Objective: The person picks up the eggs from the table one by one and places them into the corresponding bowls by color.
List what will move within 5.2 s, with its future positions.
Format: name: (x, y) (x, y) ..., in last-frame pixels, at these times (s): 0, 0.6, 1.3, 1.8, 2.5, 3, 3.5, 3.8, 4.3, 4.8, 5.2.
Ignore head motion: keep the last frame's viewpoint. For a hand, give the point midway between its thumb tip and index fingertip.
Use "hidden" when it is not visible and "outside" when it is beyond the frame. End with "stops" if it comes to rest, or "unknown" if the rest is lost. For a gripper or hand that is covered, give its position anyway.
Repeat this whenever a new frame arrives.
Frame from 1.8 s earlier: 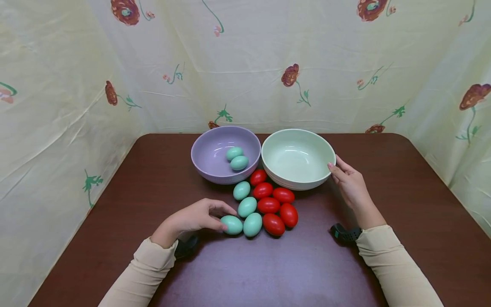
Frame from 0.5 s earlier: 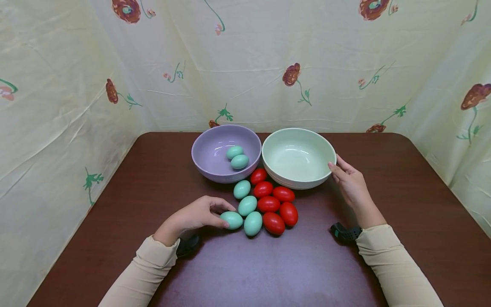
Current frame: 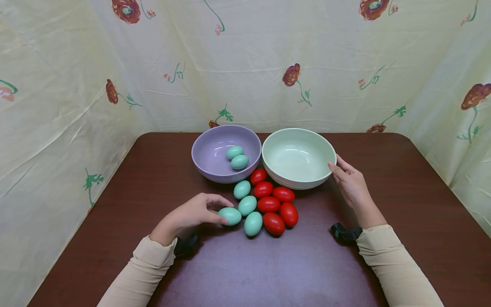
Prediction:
mint green egg: (229, 216) (225, 205) (223, 188) (223, 174) (224, 159) (220, 150) (223, 144) (228, 140) (230, 139) (229, 141) (227, 131)
left hand: (229, 217) (224, 205) (221, 187) (220, 173) (222, 157) (218, 149) (220, 142) (225, 138) (228, 136) (226, 138) (224, 129)

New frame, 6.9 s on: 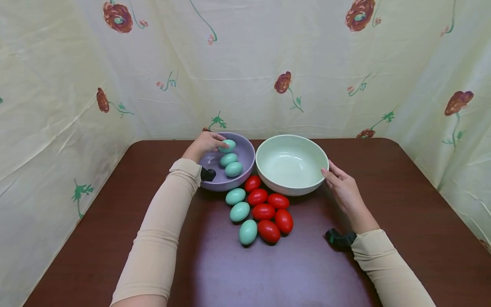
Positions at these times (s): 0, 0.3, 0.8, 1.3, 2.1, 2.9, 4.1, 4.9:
left hand: (226, 143) (225, 146) (225, 148) (223, 144) (229, 146) (242, 176) (251, 223) (251, 228)

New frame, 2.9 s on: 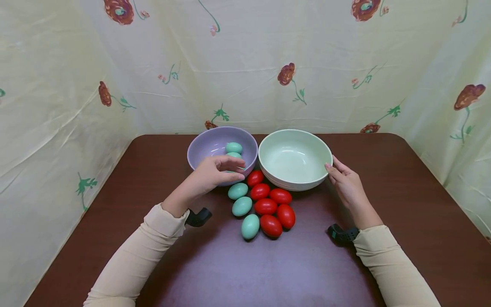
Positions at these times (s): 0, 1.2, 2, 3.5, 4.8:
mint green egg: (250, 227) (250, 227) (250, 226) (248, 223) (221, 177)
left hand: (243, 171) (252, 218) (252, 224) (251, 225) (220, 176)

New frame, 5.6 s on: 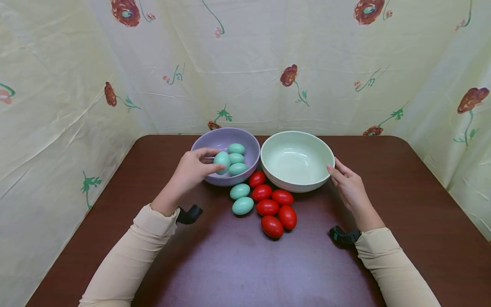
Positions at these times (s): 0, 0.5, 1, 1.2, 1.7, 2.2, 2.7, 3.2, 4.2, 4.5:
left hand: (221, 160) (221, 158) (222, 158) (221, 158) (224, 164) (226, 167) (225, 167) (227, 162) (232, 186) (235, 193)

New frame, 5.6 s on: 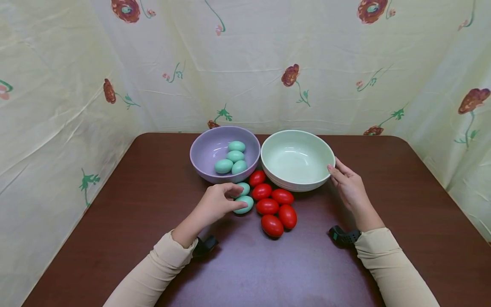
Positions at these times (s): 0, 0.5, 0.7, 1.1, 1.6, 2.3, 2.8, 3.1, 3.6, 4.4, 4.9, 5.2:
mint green egg: (243, 205) (243, 204) (243, 204) (245, 206) (245, 207) (245, 206) (242, 203) (241, 199) (236, 189) (229, 164) (223, 155) (222, 153)
left hand: (244, 198) (244, 200) (244, 201) (245, 203) (247, 207) (247, 206) (244, 203) (242, 199) (237, 188) (231, 163) (224, 154) (223, 152)

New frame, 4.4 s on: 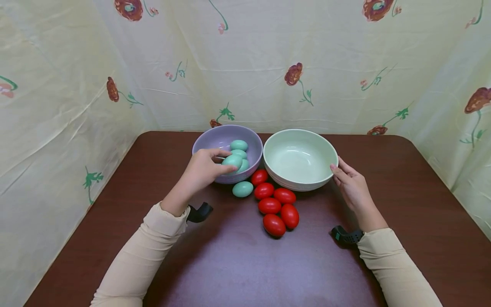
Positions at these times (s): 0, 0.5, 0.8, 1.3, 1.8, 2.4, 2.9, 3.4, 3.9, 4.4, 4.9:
mint green egg: (232, 164) (225, 155) (224, 152) (224, 148) (223, 149) (223, 151) (223, 153) stops
left hand: (233, 162) (227, 154) (225, 152) (225, 146) (222, 146) (221, 148) (222, 151) (222, 155) (222, 153) (231, 167) (241, 185)

